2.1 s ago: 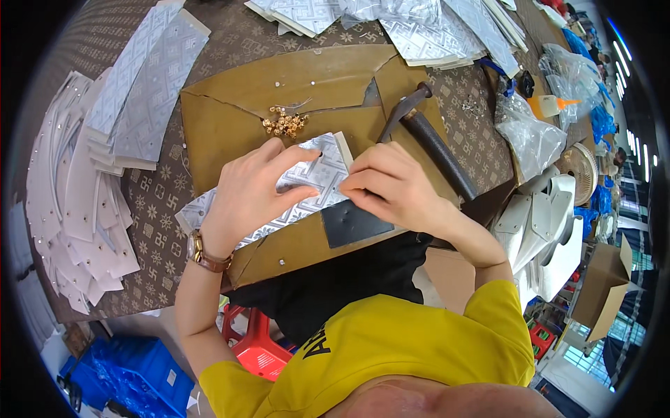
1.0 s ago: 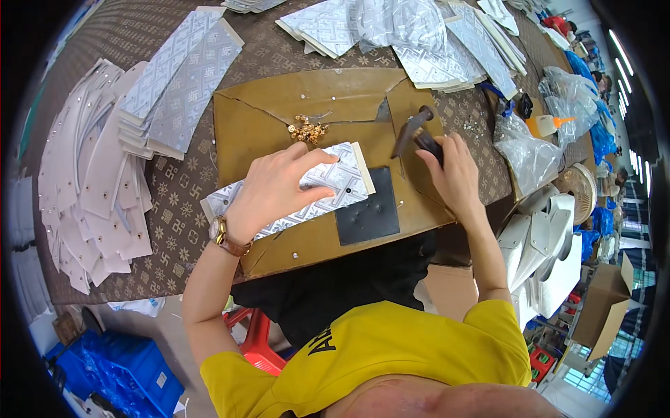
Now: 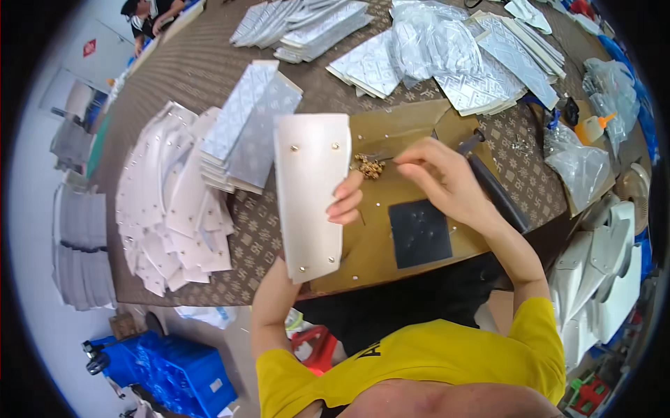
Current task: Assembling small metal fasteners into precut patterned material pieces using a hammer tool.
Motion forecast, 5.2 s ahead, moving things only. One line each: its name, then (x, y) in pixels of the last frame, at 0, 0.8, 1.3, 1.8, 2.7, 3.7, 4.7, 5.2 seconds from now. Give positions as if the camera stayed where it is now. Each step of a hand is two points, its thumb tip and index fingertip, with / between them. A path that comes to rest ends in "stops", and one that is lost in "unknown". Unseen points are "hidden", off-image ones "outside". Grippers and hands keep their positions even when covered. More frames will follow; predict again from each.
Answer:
pale pink panel with patterned backing: (312, 194) (210, 176) (216, 171) stops
left hand: (308, 158)/(332, 173) (196, 162)/(182, 140) unknown
right hand: (406, 170)/(404, 164) (386, 155)/(377, 159) (372, 173)/(364, 178) (365, 180)/(360, 188) (359, 186)/(355, 192) (360, 190)/(359, 195) (360, 196)/(358, 200) (362, 191)/(360, 197)

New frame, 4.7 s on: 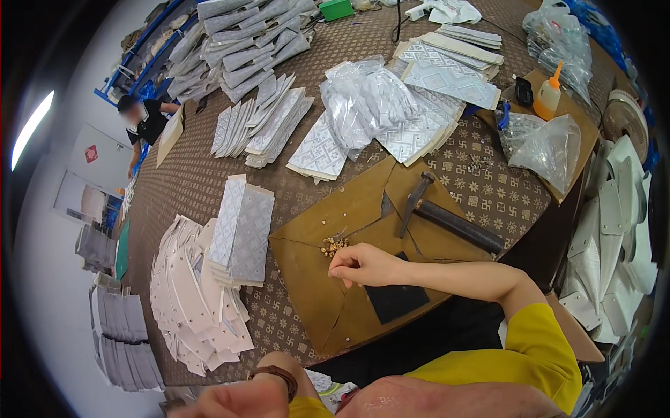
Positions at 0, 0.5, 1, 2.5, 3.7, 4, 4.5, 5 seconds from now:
pale pink panel with patterned backing: (252, 234) (252, 234) (252, 234) (245, 248) (249, 262) (331, 292) (341, 302) (339, 302)
right hand: (331, 274)/(334, 277) (334, 269)/(336, 273) (330, 277)/(333, 280) (345, 233)/(346, 231) (387, 281)/(382, 280) (396, 274)/(396, 261) (391, 284)/(392, 277) (390, 281)/(392, 274)

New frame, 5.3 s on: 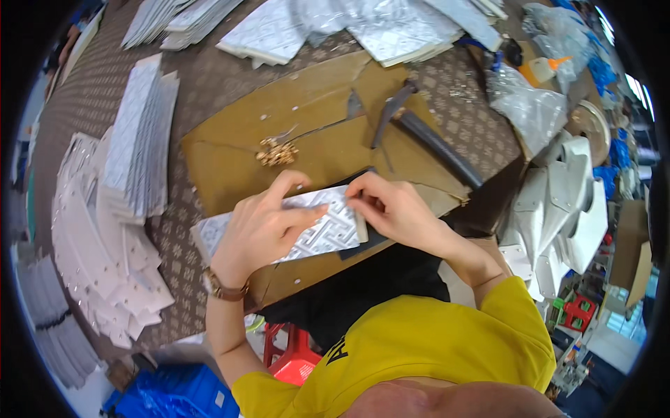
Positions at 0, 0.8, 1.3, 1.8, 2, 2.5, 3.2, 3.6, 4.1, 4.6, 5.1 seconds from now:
dark-handled hammer: (427, 138) (427, 138) (427, 138) (427, 138) (417, 134) (439, 219) (416, 140) stops
pale pink panel with patterned backing: (285, 227) (280, 231) (281, 232) (280, 233) (280, 233) (281, 233) (235, 185) (248, 194) (280, 213) stops
left hand: (309, 225)/(322, 213) (302, 223)/(319, 216) (299, 221)/(321, 214) (302, 219)/(320, 210) (307, 220)/(318, 211) (309, 220)/(313, 209) (227, 161)/(223, 147) (246, 166)/(241, 152) (302, 203)/(290, 175) (304, 205)/(291, 177) (304, 209)/(302, 182)
right hand: (354, 201)/(357, 192) (451, 96)/(453, 92) (354, 194)/(352, 191) (360, 205)/(353, 198) (405, 134)/(412, 118) (410, 203)/(410, 190) (310, 155)/(307, 147) (341, 200)/(336, 195) (355, 192)/(353, 181) (353, 194)/(348, 184) (450, 87)/(451, 82)

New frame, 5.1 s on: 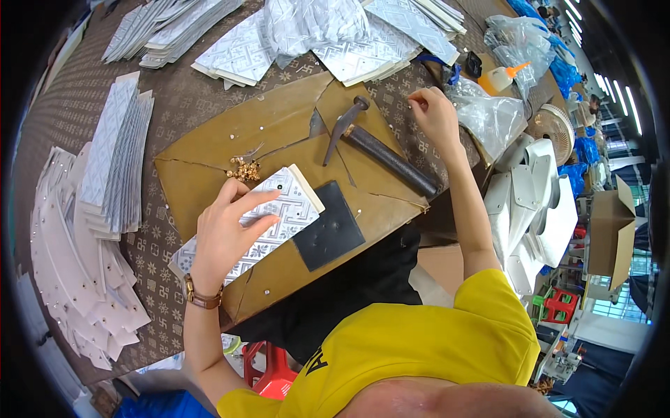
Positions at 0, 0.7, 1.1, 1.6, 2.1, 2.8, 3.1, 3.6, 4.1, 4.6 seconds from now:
dark-handled hammer: (379, 153) (379, 153) (379, 153) (367, 143) (456, 220) (392, 154) stops
pale pink panel with patterned backing: (251, 225) (251, 226) (246, 230) (249, 229) (252, 228) (226, 220) (232, 202) (138, 188) (172, 192) (215, 198)
left hand: (273, 221)/(270, 195) (274, 219)/(274, 196) (275, 222)/(276, 199) (275, 222)/(277, 200) (278, 221)/(278, 199) (223, 201)/(248, 185) (219, 156)/(246, 148) (128, 191)/(118, 178) (147, 178)/(146, 163) (197, 182)/(195, 170)
right hand: (410, 100)/(411, 96) (393, 115)/(394, 111) (309, 217)/(306, 212) (342, 160)/(353, 145) (375, 215)/(371, 206) (307, 149)/(303, 121) (253, 133)/(251, 141) (259, 160)/(261, 154) (273, 165)/(274, 160) (314, 218)/(312, 212)

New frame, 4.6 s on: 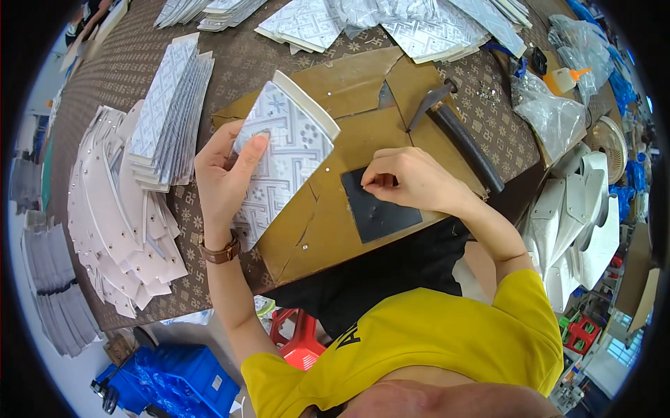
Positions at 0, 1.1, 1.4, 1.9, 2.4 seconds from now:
pale pink panel with patterned backing: (278, 157) (320, 209) stops
left hand: (261, 138)/(259, 127) (342, 199)/(352, 186) (341, 198)/(353, 187) stops
right hand: (375, 190)/(374, 184) (384, 184)/(383, 174) stops

